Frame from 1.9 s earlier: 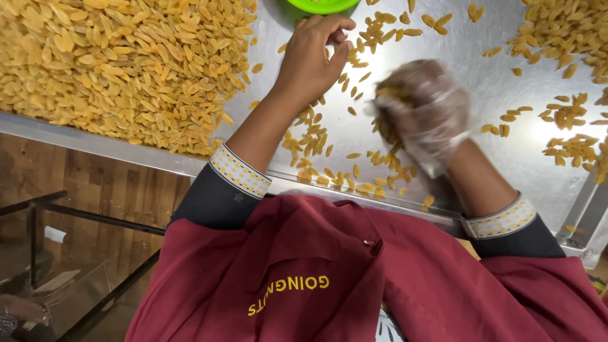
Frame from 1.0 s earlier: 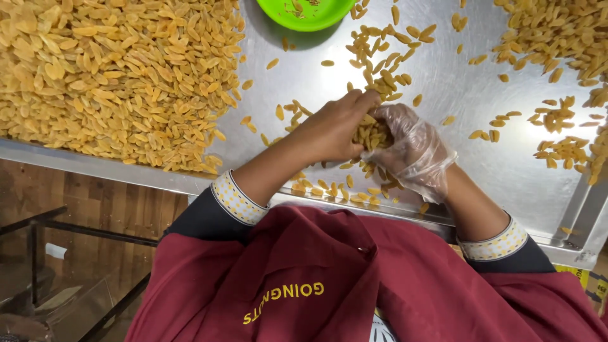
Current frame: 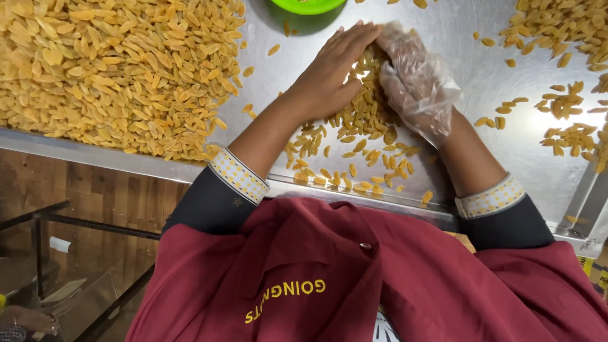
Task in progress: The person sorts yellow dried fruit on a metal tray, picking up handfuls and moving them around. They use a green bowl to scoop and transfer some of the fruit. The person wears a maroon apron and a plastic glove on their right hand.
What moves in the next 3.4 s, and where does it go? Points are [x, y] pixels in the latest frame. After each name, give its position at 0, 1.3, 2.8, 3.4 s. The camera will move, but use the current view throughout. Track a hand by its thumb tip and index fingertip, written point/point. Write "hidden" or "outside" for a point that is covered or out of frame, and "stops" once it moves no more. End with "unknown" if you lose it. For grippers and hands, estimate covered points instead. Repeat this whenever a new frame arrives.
bunch of yellow raisins: [369, 100] [388, 127] [357, 138] [357, 138]
left hand: [354, 80]/[378, 34] [377, 118]/[401, 87] [388, 100]/[387, 97] outside
right hand: [394, 64]/[382, 54] [444, 85]/[452, 73] [396, 89]/[405, 77] [432, 76]/[442, 69]

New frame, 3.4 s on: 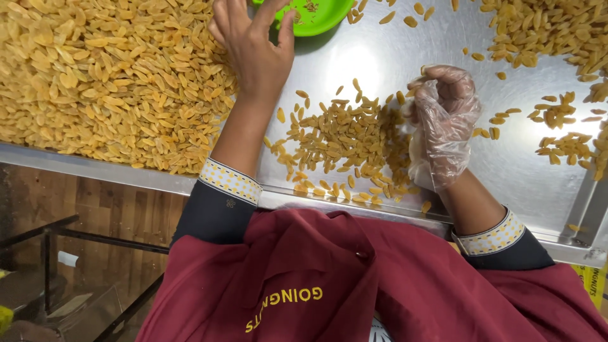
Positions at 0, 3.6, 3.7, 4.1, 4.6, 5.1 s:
bunch of yellow raisins: [346, 138] [346, 138] [346, 138] [273, 116] hidden hidden
left hand: [287, 9]/[284, 1] [344, 79]/[333, 77] [371, 138]/[371, 128] [307, 133]/[328, 103] [144, 27]/[130, 7] [312, 135]/[315, 100]
right hand: [420, 84]/[430, 77] [417, 69]/[405, 60] [467, 55]/[458, 49] [434, 62]/[431, 58] [422, 67]/[413, 67] [422, 70]/[413, 68]

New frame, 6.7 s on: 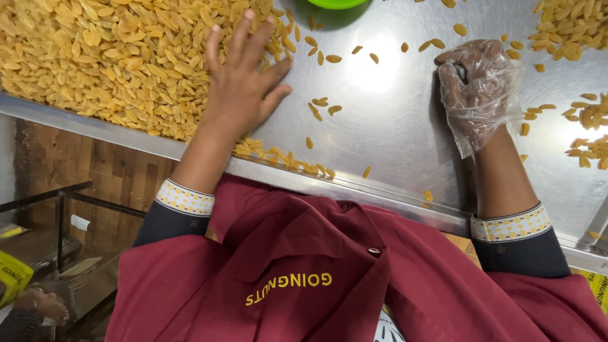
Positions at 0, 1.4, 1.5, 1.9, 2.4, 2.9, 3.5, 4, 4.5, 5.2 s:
bunch of yellow raisins: hidden hidden hidden hidden [457, 68] [406, 101] [415, 93] [407, 106] [395, 129] [430, 122]
left hand: [286, 80]/[288, 56] [360, 65]/[361, 49] [394, 66]/[399, 61] [373, 42]/[383, 39] [378, 51]/[394, 35] [360, 41]/[368, 30] [398, 114]/[416, 73] [391, 66]/[406, 61] [374, 52]/[380, 49] [374, 75]/[364, 45]
right hand: [449, 64]/[442, 60] [413, 64]/[418, 34] [425, 45]/[447, 1] [500, 37]/outside [438, 67]/[460, 52] [525, 58]/[531, 58] [413, 121]/[429, 78] [463, 72]/[463, 65] [425, 120]/[414, 120] [557, 87]/[520, 85]

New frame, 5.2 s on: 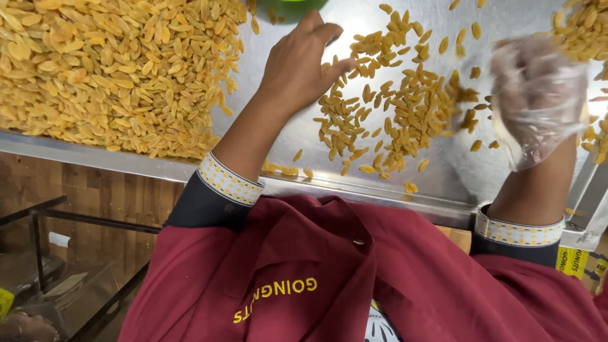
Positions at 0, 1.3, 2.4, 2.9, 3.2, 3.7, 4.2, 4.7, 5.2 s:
bunch of yellow raisins: [409, 112] [375, 116] [403, 111] [387, 121] [397, 82] [390, 95] [390, 106] [433, 101] [409, 107]
left hand: [350, 68]/[337, 37] [336, 39]/[355, 26] [346, 55]/[336, 27] [375, 146]/[389, 86] [391, 97]/[395, 71] [358, 46]/[368, 44] [348, 40]/[353, 37] [343, 58]/[332, 27] [369, 133]/[366, 79]
right hand: [530, 70]/[494, 69] [372, 82]/[373, 38] [525, 40]/[506, 44] [386, 149]/[401, 101] [412, 95]/[421, 73] [400, 98]/[416, 45] [371, 92]/[367, 102] [560, 72]/[529, 54] [409, 149]/[430, 96]

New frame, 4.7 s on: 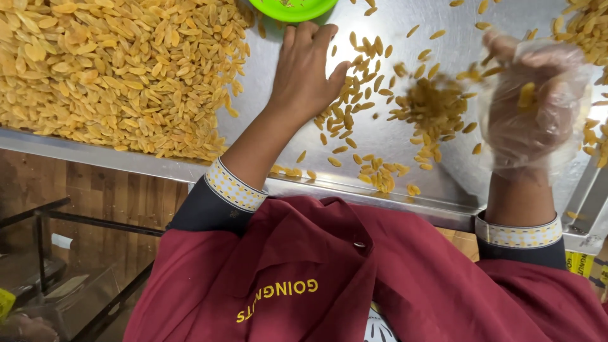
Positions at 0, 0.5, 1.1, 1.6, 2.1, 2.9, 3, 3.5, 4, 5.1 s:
bunch of yellow raisins: [432, 106] [409, 112] [397, 94] [374, 107] [415, 93] [394, 123] [385, 142] [396, 94] [386, 89] [409, 94]
left hand: [345, 63]/[334, 33] [369, 137]/[367, 84] [361, 93]/[403, 58] [355, 52]/[361, 50] [349, 59]/[354, 44] [351, 172]/[387, 109] [358, 161]/[396, 112] [366, 81]/[392, 62] [349, 60]/[359, 54] [347, 59]/[358, 34]
right hand: [558, 79]/[528, 60] [409, 153]/[431, 101] [468, 92]/[466, 76] [364, 137]/[368, 61] [411, 79]/[409, 84] [417, 150]/[406, 126] [387, 153]/[390, 132] [435, 120]/[429, 119] [403, 102]/[386, 95] [488, 67]/[489, 45]

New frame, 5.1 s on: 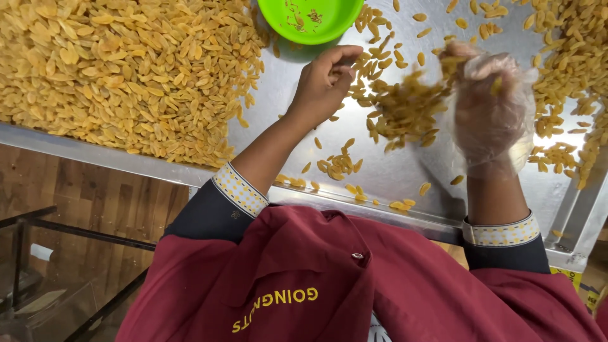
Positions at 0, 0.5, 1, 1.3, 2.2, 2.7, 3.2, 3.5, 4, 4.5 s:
bunch of yellow raisins: [410, 107] [398, 107] [399, 101] [394, 120] [401, 100] [388, 113] [386, 114] [442, 99] [415, 107] [389, 110]
left hand: [350, 73]/[362, 50] [378, 129]/[370, 72] [384, 102]/[399, 78] [376, 89]/[396, 73] [376, 108]/[398, 78] [352, 68]/[357, 58] [345, 69]/[352, 62] [348, 73]/[355, 64] [358, 103]/[349, 66] [372, 120]/[387, 96]
right hand: [483, 86]/[484, 65] [410, 103]/[425, 92] [411, 96]/[422, 73] [459, 70]/[464, 58] [410, 110]/[423, 73] [384, 115]/[400, 62] [371, 104]/[374, 116] [495, 63]/[477, 66] [438, 103]/[454, 86] [385, 123]/[399, 99]

